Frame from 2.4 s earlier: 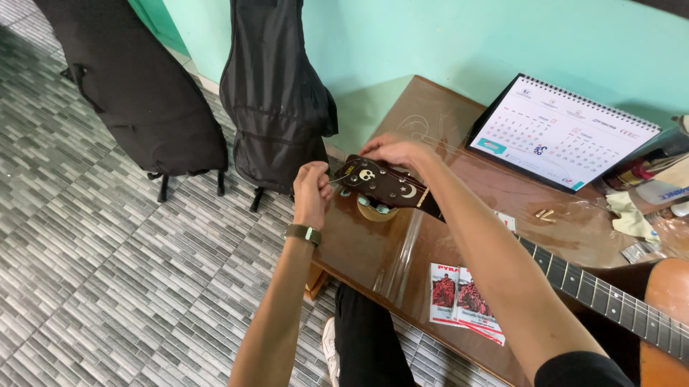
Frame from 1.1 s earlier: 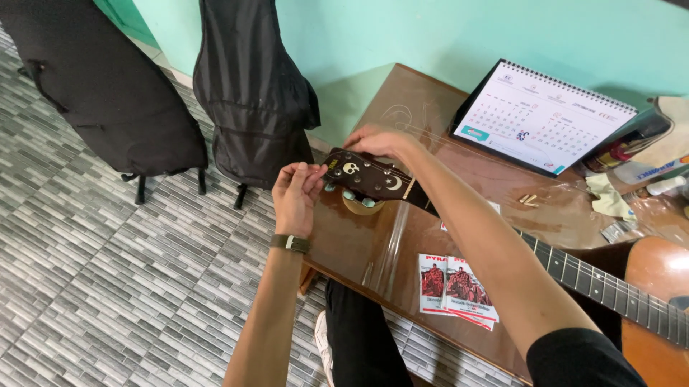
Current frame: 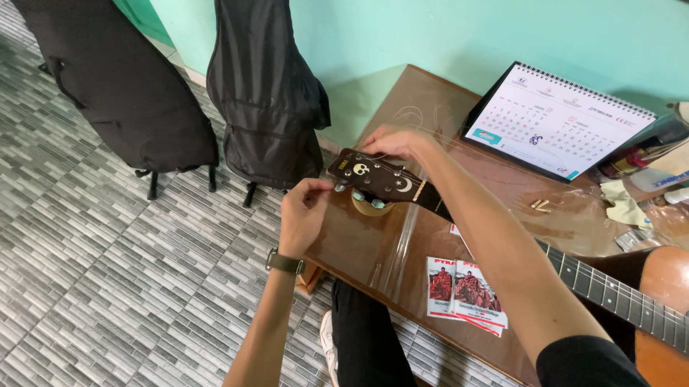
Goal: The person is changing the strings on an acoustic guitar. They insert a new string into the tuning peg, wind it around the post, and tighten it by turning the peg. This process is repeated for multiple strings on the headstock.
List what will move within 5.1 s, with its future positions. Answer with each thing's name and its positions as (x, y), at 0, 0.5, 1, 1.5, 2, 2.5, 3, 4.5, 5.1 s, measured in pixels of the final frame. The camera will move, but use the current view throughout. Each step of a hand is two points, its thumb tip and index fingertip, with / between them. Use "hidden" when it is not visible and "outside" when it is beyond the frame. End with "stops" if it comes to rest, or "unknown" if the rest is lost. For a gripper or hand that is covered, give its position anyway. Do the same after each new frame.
thin metal guitar string: (341, 183) (351, 151) (356, 146) (357, 151) (359, 139) (371, 143) (377, 142) (391, 183) (381, 164)
left hand: (327, 197)/(334, 187) (344, 134)/(346, 133) (334, 146)/(349, 131) (344, 152)/(352, 141) (355, 144)/(357, 134) (368, 160)/(364, 137) (363, 145)/(359, 138) (363, 156)/(360, 156) (372, 161)/(367, 156)
right hand: (359, 156)/(359, 157) (363, 155)/(362, 157) (361, 158)/(352, 149) (356, 151)/(355, 151) (363, 140)/(355, 133) (373, 128)/(371, 125) (395, 128)/(393, 127) (411, 202)/(407, 204) (410, 125)/(408, 130)

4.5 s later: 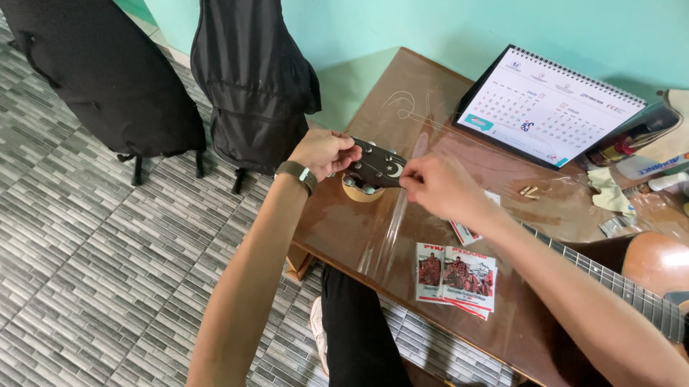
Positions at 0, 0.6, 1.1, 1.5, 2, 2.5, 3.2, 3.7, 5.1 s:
thin metal guitar string: (381, 168) (371, 149) (395, 139) (375, 143) (363, 141) (364, 135) (356, 140) stops
left hand: (353, 140)/(350, 141) (362, 145)/(357, 141) (362, 139)/(361, 140) (366, 141)/(365, 141) (352, 144)/(351, 141) (354, 141)/(353, 145) (349, 138)/(350, 137) (352, 140)/(352, 138) (346, 134)/(346, 134)
right hand: (401, 187)/(397, 189) (401, 108)/(399, 114) (419, 120)/(424, 117) (378, 136)/(382, 134) (373, 130)/(368, 122) (374, 127)/(368, 124) (364, 136)/(356, 135) (358, 143)/(354, 139) (362, 140)/(355, 133)

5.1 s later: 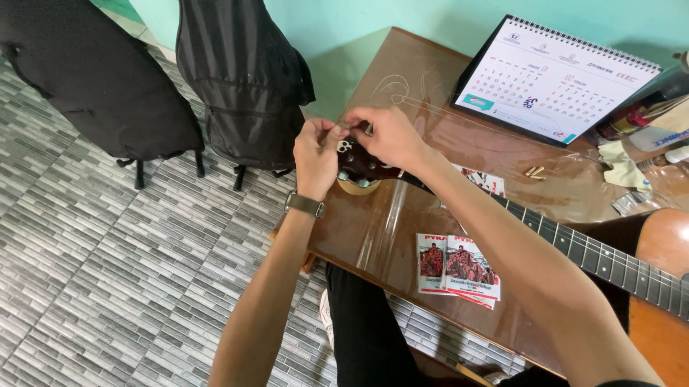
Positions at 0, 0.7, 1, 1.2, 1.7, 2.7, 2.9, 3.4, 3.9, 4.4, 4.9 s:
thin metal guitar string: (347, 129) (346, 121) (349, 127) (349, 128) (353, 132) (350, 126) (350, 130) (356, 130) (359, 129) (362, 120) (352, 126)
left hand: (335, 127)/(335, 127) (340, 124)/(341, 122) (353, 139)/(338, 118) (348, 136)/(343, 129) (342, 133)/(344, 130) (348, 130)/(344, 119) (354, 139)/(346, 124) (349, 134)/(350, 131) (350, 127)/(343, 122) (354, 127)/(360, 120) (300, 127)/(304, 120)
right hand: (353, 131)/(345, 125) (353, 123)/(344, 121) (359, 123)/(348, 123) (355, 126)/(344, 127) (364, 128)/(356, 133) (364, 130)/(366, 134) (368, 136)/(369, 138) (368, 124)/(362, 125) (367, 125)/(357, 120) (368, 119)/(358, 119) (398, 112)/(395, 112)

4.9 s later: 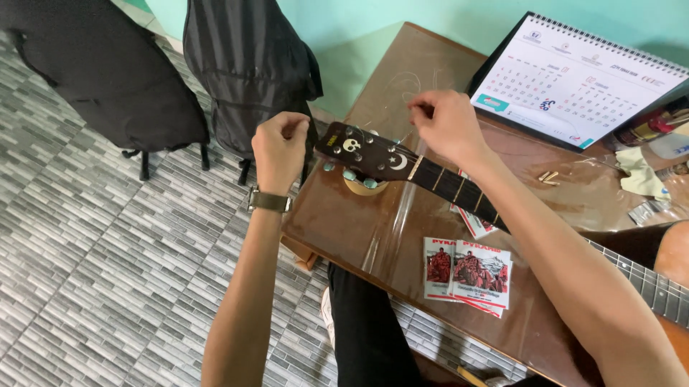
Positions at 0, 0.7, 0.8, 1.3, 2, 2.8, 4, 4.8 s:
thin metal guitar string: (361, 125) (348, 100) (342, 102) (337, 101) (353, 104) (348, 113) (346, 120) (354, 112)
left hand: (307, 125)/(312, 118) (338, 101)/(340, 100) (330, 109)/(332, 107) (338, 91)/(339, 101) (353, 112)/(345, 111) (343, 113)/(344, 114) (340, 110)/(341, 112) (347, 111)/(347, 110)
right hand: (409, 111)/(406, 111) (355, 106)/(349, 101) (355, 107)/(347, 101) (336, 110)/(341, 95) (370, 126)/(368, 128) (354, 111)/(346, 105) (346, 125)/(340, 117) (351, 119)/(351, 119)

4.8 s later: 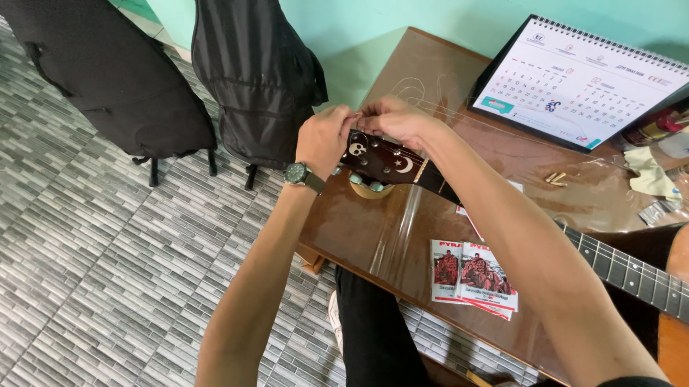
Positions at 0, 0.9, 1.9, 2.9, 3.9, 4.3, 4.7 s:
thin metal guitar string: (360, 118) (351, 124) (351, 128) (344, 118) (359, 115) (353, 125) (353, 122)
left hand: (352, 118)/(352, 117) (343, 124)/(344, 121) (344, 133)/(346, 122) (341, 106)/(341, 104) (349, 125)/(353, 121) stops
right hand: (357, 125)/(356, 125) (355, 109)/(353, 112) (360, 118)/(350, 115) (343, 122)/(338, 118) (368, 117)/(359, 115) (360, 126)/(352, 121) (355, 122)/(349, 115)

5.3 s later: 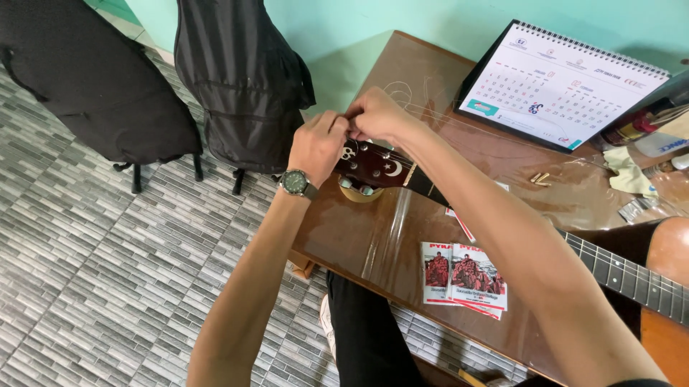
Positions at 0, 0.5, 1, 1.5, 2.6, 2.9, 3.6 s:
thin metal guitar string: (349, 124) (345, 128) (343, 125) (335, 131) (341, 137) (344, 136) (367, 147)
left hand: (338, 126)/(341, 126) (342, 128)/(340, 121) (331, 123)/(330, 123) (329, 132)/(326, 133) (337, 139)/(339, 134) (340, 139)/(341, 133) (426, 201)/(435, 187)
right hand: (344, 126)/(339, 121) (346, 124)/(339, 122) (350, 118)/(344, 123) (338, 131)/(338, 132) (346, 139)/(338, 134) (339, 134)/(335, 132) (350, 143)/(337, 138)

